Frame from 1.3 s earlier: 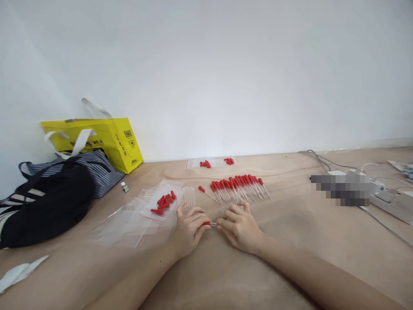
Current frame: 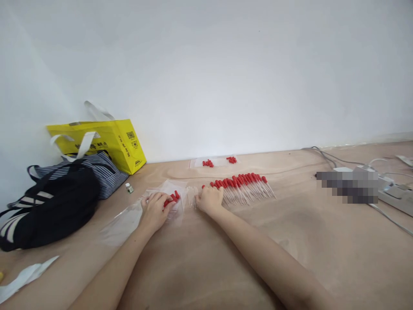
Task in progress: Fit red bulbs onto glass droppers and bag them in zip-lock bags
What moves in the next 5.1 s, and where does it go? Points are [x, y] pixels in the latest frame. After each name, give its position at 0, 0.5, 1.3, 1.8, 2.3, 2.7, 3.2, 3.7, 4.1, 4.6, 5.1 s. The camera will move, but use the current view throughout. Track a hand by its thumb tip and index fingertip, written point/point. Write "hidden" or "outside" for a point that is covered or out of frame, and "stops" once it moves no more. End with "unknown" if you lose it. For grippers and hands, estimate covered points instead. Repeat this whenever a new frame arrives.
red rubber bulb: [166, 203] [185, 204] [212, 220] [213, 222] [214, 227] [209, 222] [205, 188] stops
glass dropper tube: [196, 196] [197, 191] [223, 220] [221, 222] [223, 226] [220, 221] [213, 195] stops
red rubber bulb: [161, 212] [161, 212] [161, 212] [161, 212] [161, 212] [161, 212] [164, 211] [161, 208] [171, 200] [192, 215] [203, 215]
glass dropper tube: hidden hidden hidden hidden hidden hidden hidden hidden [196, 195] [203, 185] [228, 217]
left hand: [174, 202]/[172, 203] [188, 207]/[190, 204] [211, 221]/[214, 223] [214, 222]/[215, 225] [216, 228]/[218, 233] [212, 222]/[213, 224] [174, 212]/[172, 206] [167, 211]/[166, 212] [175, 202]/[175, 201] [197, 218]/[197, 219] [205, 215]/[207, 217]
right hand: [198, 195]/[203, 195] [202, 194]/[204, 195] [233, 223]/[226, 223] [234, 224]/[226, 227] [232, 228]/[226, 232] [229, 223]/[222, 222] [218, 195]/[217, 196] [215, 194]/[219, 195] [200, 196]/[202, 195] [210, 191]/[209, 190] [240, 220]/[232, 221]

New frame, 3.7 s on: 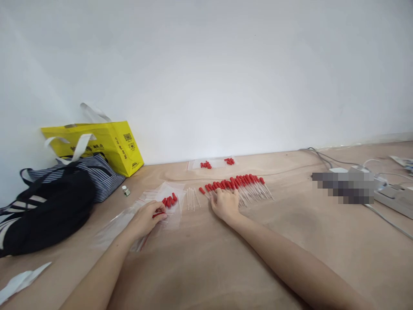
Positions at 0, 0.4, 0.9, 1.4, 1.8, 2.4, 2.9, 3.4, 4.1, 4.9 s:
red rubber bulb: [159, 211] [169, 203] [189, 218] [200, 217] [208, 219] [210, 220] [214, 224] [213, 225] [229, 183] hidden
glass dropper tube: hidden [194, 197] [201, 187] [226, 219] [221, 219] [221, 220] [221, 224] [220, 224] [232, 191] hidden
zip-lock bag with loose red bulbs: [168, 201] [168, 201] [168, 201] [168, 201] [168, 201] [168, 201] [168, 201] [168, 201] [170, 201] [189, 199]
left hand: [165, 214]/[164, 215] [172, 205]/[173, 203] [195, 220]/[195, 221] [203, 218]/[205, 220] [212, 219]/[212, 221] [213, 220]/[215, 223] [214, 224]/[219, 226] [215, 224]/[216, 226] [176, 204]/[170, 198] [194, 197]/[195, 194]
right hand: [213, 196]/[217, 197] [198, 198]/[200, 197] [209, 193]/[207, 192] [238, 222]/[231, 223] [235, 221]/[227, 223] [231, 224]/[227, 226] [234, 224]/[225, 223] [227, 224]/[221, 224] [230, 191]/[229, 191] [221, 199]/[223, 202]

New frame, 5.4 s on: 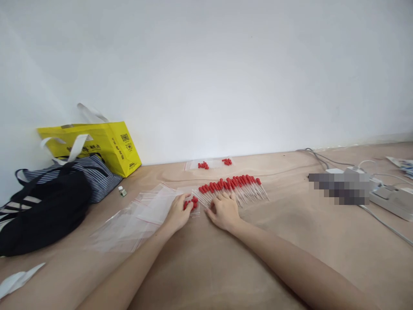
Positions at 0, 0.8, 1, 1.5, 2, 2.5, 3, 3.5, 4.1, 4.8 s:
red rubber bulb: hidden [185, 204] [182, 198] [205, 213] [205, 216] [208, 219] [208, 220] [234, 184] hidden hidden
glass dropper tube: [204, 204] [213, 217] [214, 216] [216, 211] [214, 216] [215, 219] [215, 219] [240, 191] hidden hidden
left hand: [191, 202]/[192, 195] [185, 205]/[185, 202] [183, 202]/[184, 195] [206, 215]/[210, 214] [206, 215]/[208, 218] [209, 220]/[211, 224] [210, 220]/[211, 223] [194, 209]/[188, 197] [191, 208]/[187, 205] [183, 206]/[186, 204]
right hand: [207, 209]/[213, 208] [218, 218]/[222, 218] [221, 215]/[223, 216] [223, 211]/[219, 214] [222, 217]/[217, 220] [226, 220]/[220, 224] [220, 219]/[215, 222] [241, 192]/[237, 189] [235, 190]/[236, 191] [204, 200]/[205, 199]

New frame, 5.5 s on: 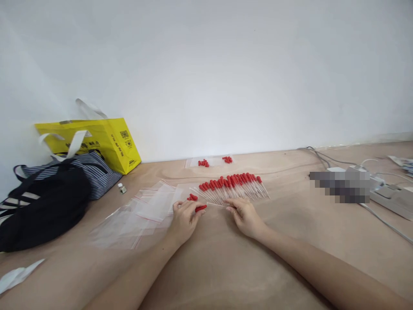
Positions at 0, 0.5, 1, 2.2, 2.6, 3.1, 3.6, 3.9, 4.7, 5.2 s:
red rubber bulb: [201, 208] [201, 207] [200, 209] [206, 220] [206, 215] [245, 180] hidden hidden hidden hidden
glass dropper tube: [217, 205] [216, 205] [211, 207] [215, 218] [213, 213] [249, 187] hidden hidden hidden hidden
red rubber bulb: hidden hidden hidden hidden hidden hidden [188, 203] [186, 201] [188, 202] [197, 204]
glass dropper tube: hidden hidden hidden hidden hidden hidden hidden [197, 193] [223, 200] [222, 204]
left hand: [202, 210]/[204, 208] [202, 210]/[206, 208] [203, 208]/[206, 208] [209, 221]/[210, 225] [208, 216]/[210, 217] [195, 207]/[193, 197] [192, 205]/[191, 199] [186, 203]/[187, 199] [190, 204]/[193, 202] [198, 207]/[201, 200]
right hand: [230, 209]/[224, 207] [230, 207]/[223, 208] [227, 215]/[213, 207] [226, 218]/[218, 220] [221, 216]/[216, 218] [246, 186]/[245, 186] [223, 193]/[223, 195] [203, 196]/[203, 196] [233, 200]/[230, 201] [234, 205]/[229, 207]

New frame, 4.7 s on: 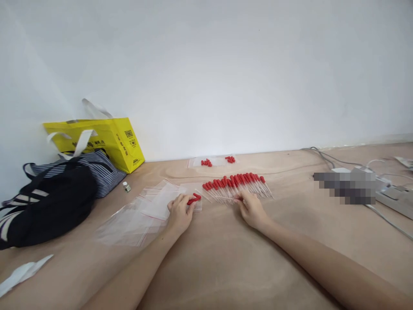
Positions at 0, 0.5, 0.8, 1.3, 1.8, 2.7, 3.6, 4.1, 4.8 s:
red rubber bulb: [192, 201] [200, 203] [204, 205] [205, 206] [210, 213] [213, 217] [214, 213] [214, 216] [233, 184]
glass dropper tube: [226, 199] [225, 203] [220, 204] [217, 206] [220, 212] [221, 218] [222, 214] [222, 216] [237, 192]
left hand: [193, 202]/[196, 201] [202, 206]/[205, 199] [205, 207]/[208, 204] [207, 208]/[209, 208] [211, 213]/[212, 215] [214, 217]/[217, 219] [213, 213]/[218, 210] [215, 216]/[219, 218] [202, 203]/[202, 192]
right hand: [237, 199]/[233, 200] [237, 204]/[232, 206] [232, 206]/[228, 208] [229, 209]/[224, 210] [235, 212]/[226, 212] [230, 216]/[224, 217] [227, 215]/[228, 214] [227, 216]/[226, 219] [236, 197]/[232, 195]

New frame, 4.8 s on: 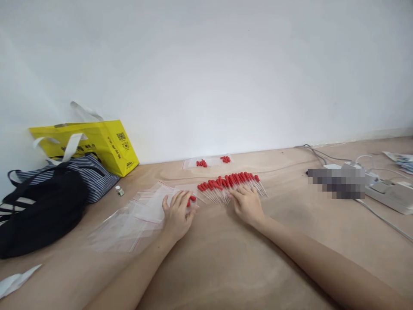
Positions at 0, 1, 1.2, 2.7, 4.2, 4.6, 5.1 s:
red rubber bulb: [189, 203] [185, 200] [182, 198] [207, 214] [210, 218] [211, 221] [203, 201]
glass dropper tube: hidden [198, 195] [197, 194] [214, 215] [217, 217] [217, 220] [216, 205]
left hand: [196, 205]/[196, 194] [182, 203]/[185, 197] [178, 204]/[183, 196] [205, 213]/[211, 213] [210, 217]/[214, 218] [212, 220]/[216, 223] [200, 207]/[203, 198]
right hand: [230, 198]/[227, 196] [199, 197]/[202, 195] [202, 195]/[204, 194] [224, 217]/[217, 214] [223, 215]/[223, 216] [222, 218]/[222, 223] [225, 209]/[221, 208]

